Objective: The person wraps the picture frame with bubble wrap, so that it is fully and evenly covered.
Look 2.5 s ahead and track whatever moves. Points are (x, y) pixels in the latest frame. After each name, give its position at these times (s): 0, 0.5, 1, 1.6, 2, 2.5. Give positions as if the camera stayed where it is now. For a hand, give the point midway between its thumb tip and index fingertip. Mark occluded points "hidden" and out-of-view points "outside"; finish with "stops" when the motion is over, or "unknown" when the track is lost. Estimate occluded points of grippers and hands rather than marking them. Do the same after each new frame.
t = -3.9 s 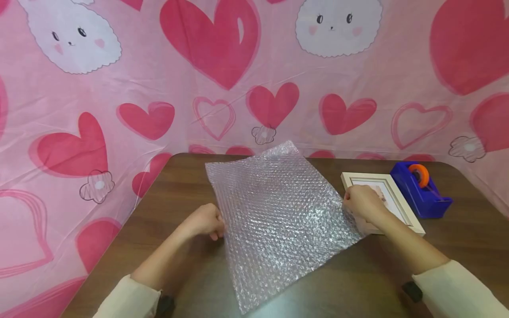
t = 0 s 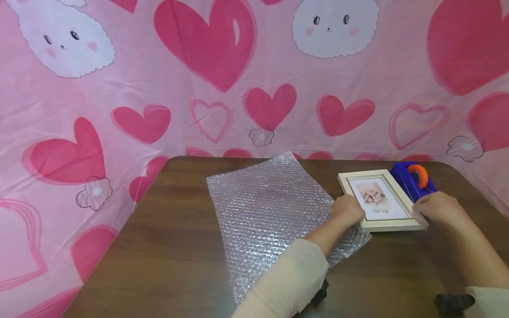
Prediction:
cream picture frame: (379, 200) (392, 188) (386, 164) (351, 145) (326, 142) (296, 155)
left hand: (359, 216) (366, 208) unknown

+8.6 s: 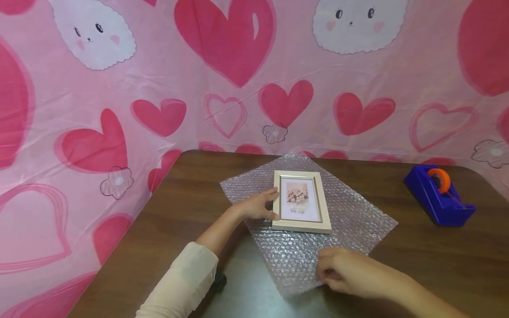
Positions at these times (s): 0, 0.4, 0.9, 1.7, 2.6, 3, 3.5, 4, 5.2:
clear bubble wrap sheet: (302, 221) (302, 212) (302, 203) (302, 201) stops
left hand: (279, 206) (280, 207) (280, 206) (276, 187) (280, 192) (281, 201) (280, 205) (282, 208) (282, 209)
right hand: (326, 287) (326, 250) (333, 214) (327, 186) (320, 187) (318, 194) (318, 197) (318, 196) (313, 167)

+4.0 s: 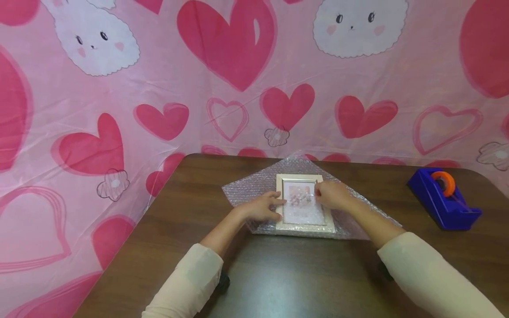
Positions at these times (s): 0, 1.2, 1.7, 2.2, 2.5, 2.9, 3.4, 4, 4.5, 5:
right hand: (320, 199) (315, 170) (315, 167) (314, 162) (314, 163) (316, 171) (319, 181) (322, 186) (322, 191) (323, 196)

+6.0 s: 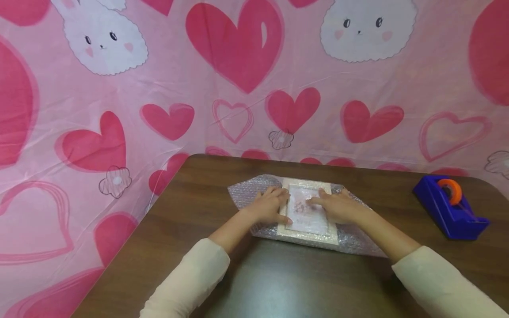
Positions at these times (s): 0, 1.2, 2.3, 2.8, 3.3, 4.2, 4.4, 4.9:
clear bubble wrap sheet: (306, 214) (314, 214) (314, 215) (314, 215) (314, 214) (303, 212) (300, 213) (296, 212)
right hand: (316, 207) (366, 200) (410, 243) (414, 228) (410, 217) (369, 199) (358, 199) (337, 196)

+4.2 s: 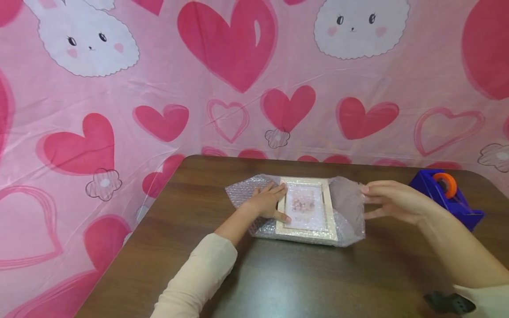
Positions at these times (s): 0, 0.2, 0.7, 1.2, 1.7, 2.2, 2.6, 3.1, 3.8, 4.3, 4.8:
clear bubble wrap sheet: (301, 209) (298, 210) (294, 209) stops
right hand: (366, 194) (355, 194) (335, 192) (324, 199) (319, 219) (315, 223) stops

